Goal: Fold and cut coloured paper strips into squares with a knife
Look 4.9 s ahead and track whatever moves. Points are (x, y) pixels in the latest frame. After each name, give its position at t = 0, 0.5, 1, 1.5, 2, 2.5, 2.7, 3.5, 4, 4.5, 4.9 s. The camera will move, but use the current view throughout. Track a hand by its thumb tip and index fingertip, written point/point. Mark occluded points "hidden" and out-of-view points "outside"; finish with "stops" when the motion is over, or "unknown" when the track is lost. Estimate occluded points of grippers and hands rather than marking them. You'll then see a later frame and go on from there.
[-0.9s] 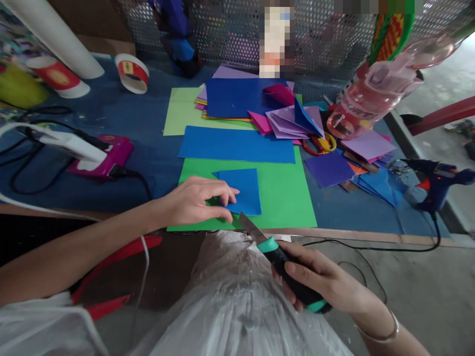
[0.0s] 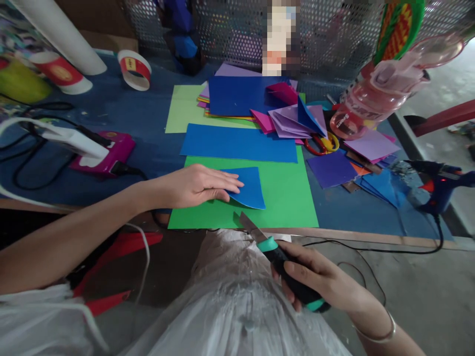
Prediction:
black and teal utility knife: (283, 262) (290, 260) (308, 250) (305, 245) (307, 248) (304, 248) (304, 250) (311, 257) (302, 260) (308, 250) (294, 255)
blue paper square: (245, 188) (246, 181) (247, 185) (249, 186) (250, 187) (249, 188) (249, 188) (253, 191) (254, 186) (251, 185) (253, 194)
left hand: (228, 196)/(242, 198) (234, 191)/(233, 196) (227, 196)/(249, 162) (240, 191)/(240, 165) (237, 188)/(239, 170) (236, 192)/(240, 161) (236, 190)/(240, 160) (248, 178)/(250, 176) (249, 171)/(253, 172) (247, 170)/(251, 175) (257, 191)/(258, 165)
right hand: (283, 266)/(261, 254) (292, 263)/(274, 263) (309, 248)/(288, 243) (307, 247)/(284, 232) (309, 249)/(285, 234) (306, 252)/(285, 244) (307, 252)/(285, 245) (313, 256)/(290, 251) (304, 258)/(288, 264) (311, 239)/(297, 248) (294, 249)/(283, 254)

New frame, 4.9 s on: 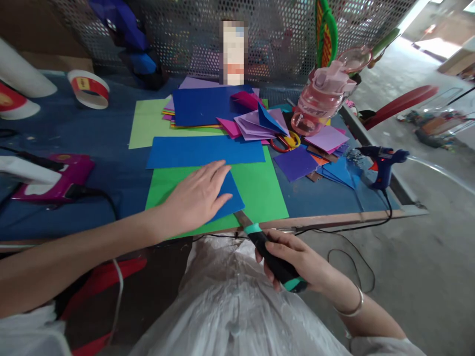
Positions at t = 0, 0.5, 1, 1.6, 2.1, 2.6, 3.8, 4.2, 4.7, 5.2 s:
black and teal utility knife: (266, 247) (268, 258) (266, 255) (273, 249) (272, 248) (274, 248) (279, 246) (281, 245) stops
blue paper square: (226, 198) (231, 202) (233, 204) (239, 199) (238, 199) (240, 199) (242, 200) (245, 194) (246, 191) (247, 191)
left hand: (229, 193)/(228, 169) (239, 214)/(244, 179) (240, 215)/(245, 183) (238, 209)/(244, 184) (233, 209)/(246, 187) (234, 209)/(245, 187) (235, 212)/(249, 188) (240, 215)/(250, 178) (245, 232)/(261, 198) (247, 233)/(262, 195)
right hand: (263, 241)/(258, 249) (261, 255)/(264, 270) (263, 253)/(266, 272) (269, 248)/(273, 267) (268, 249)/(276, 266) (270, 249)/(279, 266) (277, 248)/(280, 265) (279, 245)/(278, 264) (280, 245)/(278, 262) (282, 246)/(285, 265)

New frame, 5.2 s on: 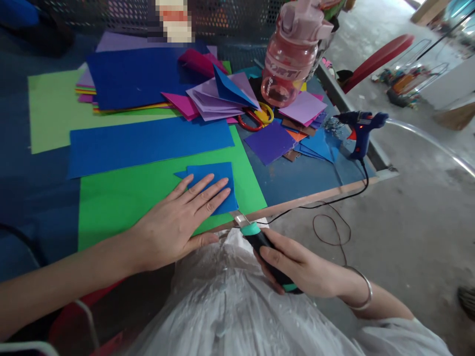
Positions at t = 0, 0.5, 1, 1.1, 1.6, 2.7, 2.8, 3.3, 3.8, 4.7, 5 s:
black and teal utility knife: (263, 245) (268, 245) (282, 248) (287, 239) (280, 226) (273, 212) (269, 218) (266, 216) (259, 220) (254, 225) (254, 225)
blue paper square: (214, 188) (214, 191) (215, 167) (216, 168) (211, 168) (213, 201) (216, 213) (222, 184) (233, 188) (234, 192) (234, 193)
left hand: (221, 236)/(232, 191) (218, 224)/(226, 177) (190, 185)/(218, 188) (191, 181)/(207, 189) (210, 189)/(200, 139) (208, 202)/(202, 200) (207, 207)/(205, 207) (219, 188)/(207, 180) (230, 185)/(252, 159) (233, 197)/(254, 189) (234, 198)/(253, 189)
right hand: (260, 248)/(266, 264) (265, 245)/(267, 260) (282, 252)/(281, 262) (285, 244)/(284, 256) (279, 230)/(275, 241) (276, 228)/(270, 197) (272, 229)/(265, 200) (272, 224)/(258, 202) (269, 227)/(248, 209) (269, 233)/(248, 216) (267, 234)/(248, 215)

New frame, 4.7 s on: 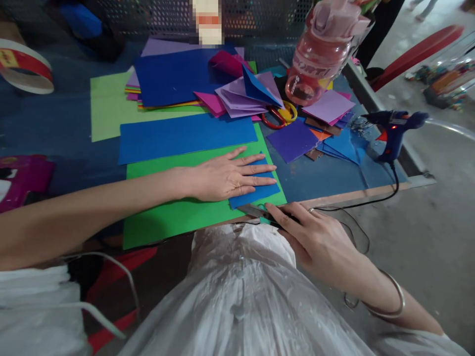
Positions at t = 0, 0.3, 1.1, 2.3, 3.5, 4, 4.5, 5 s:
black and teal utility knife: (275, 218) (274, 218) (273, 219) (270, 234) (302, 151) stops
blue paper square: (255, 186) (254, 187) (254, 187) (230, 192) (223, 148) (327, 117) (313, 124) (313, 124)
folded blue paper triangle: (271, 183) (271, 183) (271, 183) (271, 183) (271, 183) (236, 173) (218, 145) (182, 159)
left hand: (254, 191)/(273, 185) (254, 192)/(273, 185) (254, 196)/(274, 186) (238, 194)/(259, 181) (220, 123)/(215, 122) (231, 181)/(232, 154) (218, 149)/(207, 141) (207, 152)/(212, 158)
right hand: (289, 227)/(268, 209) (286, 228)/(268, 208) (289, 229)/(267, 209) (297, 243)/(265, 227) (235, 155)/(243, 162) (333, 123)/(344, 103) (253, 159)/(258, 169) (222, 164)/(231, 173)

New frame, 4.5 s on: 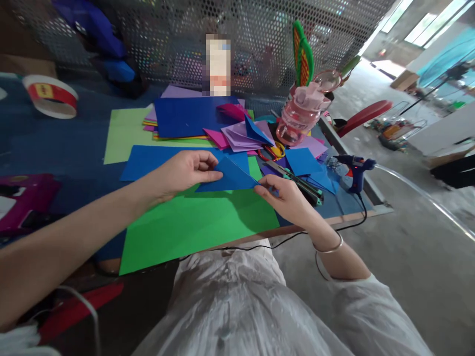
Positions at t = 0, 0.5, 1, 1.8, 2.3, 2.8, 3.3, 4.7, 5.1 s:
folded blue paper triangle: (229, 176) (201, 187) (181, 166) (168, 162) (148, 156) (151, 158) (153, 163) stops
red and yellow scissors: (272, 152) (272, 152) (267, 153) (290, 158) (236, 171) (231, 179) (224, 181) (221, 184) (220, 184)
left hand: (227, 178)/(216, 171) (222, 183)/(221, 185) (208, 170)/(203, 170) (197, 161)/(196, 166) (189, 160)/(191, 164) (181, 169)/(185, 169) (184, 176)/(184, 176) (185, 176)/(180, 182) (186, 176)/(182, 181)
right hand: (254, 187)/(257, 196) (229, 191)/(235, 198) (270, 151)/(271, 147) (308, 156)/(303, 146) (231, 180)/(228, 165) (220, 198)/(230, 183) (223, 199)/(227, 192) (218, 205)/(229, 198) (218, 206)/(229, 198)

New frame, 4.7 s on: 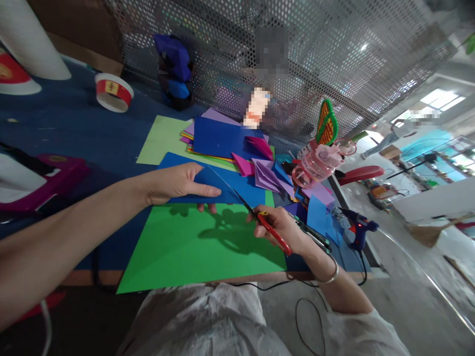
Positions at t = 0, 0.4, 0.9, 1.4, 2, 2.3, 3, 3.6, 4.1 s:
black and teal utility knife: (310, 232) (310, 232) (310, 232) (310, 232) (310, 232) (310, 232) (310, 232) (302, 222) (303, 211)
folded blue paper triangle: (214, 187) (214, 187) (214, 188) (215, 187) (216, 189) (223, 201) (215, 183) hidden hidden
red and yellow scissors: (264, 220) (263, 219) (263, 221) (296, 209) (305, 201) (327, 212) stops
left hand: (227, 201)/(217, 203) (227, 200)/(217, 203) (226, 202)/(217, 204) (227, 201)/(221, 201) (234, 199)/(226, 202) (241, 216)/(228, 218) (227, 189)/(223, 185) (216, 194)/(217, 167) (214, 200)/(216, 181)
right hand: (248, 237)/(248, 227) (245, 236)/(247, 227) (241, 231)/(248, 231) (294, 207)/(294, 201) (303, 204)/(298, 198) (247, 210)/(247, 216) (281, 189)/(276, 184) (301, 226)/(300, 219) (299, 217)/(297, 209)

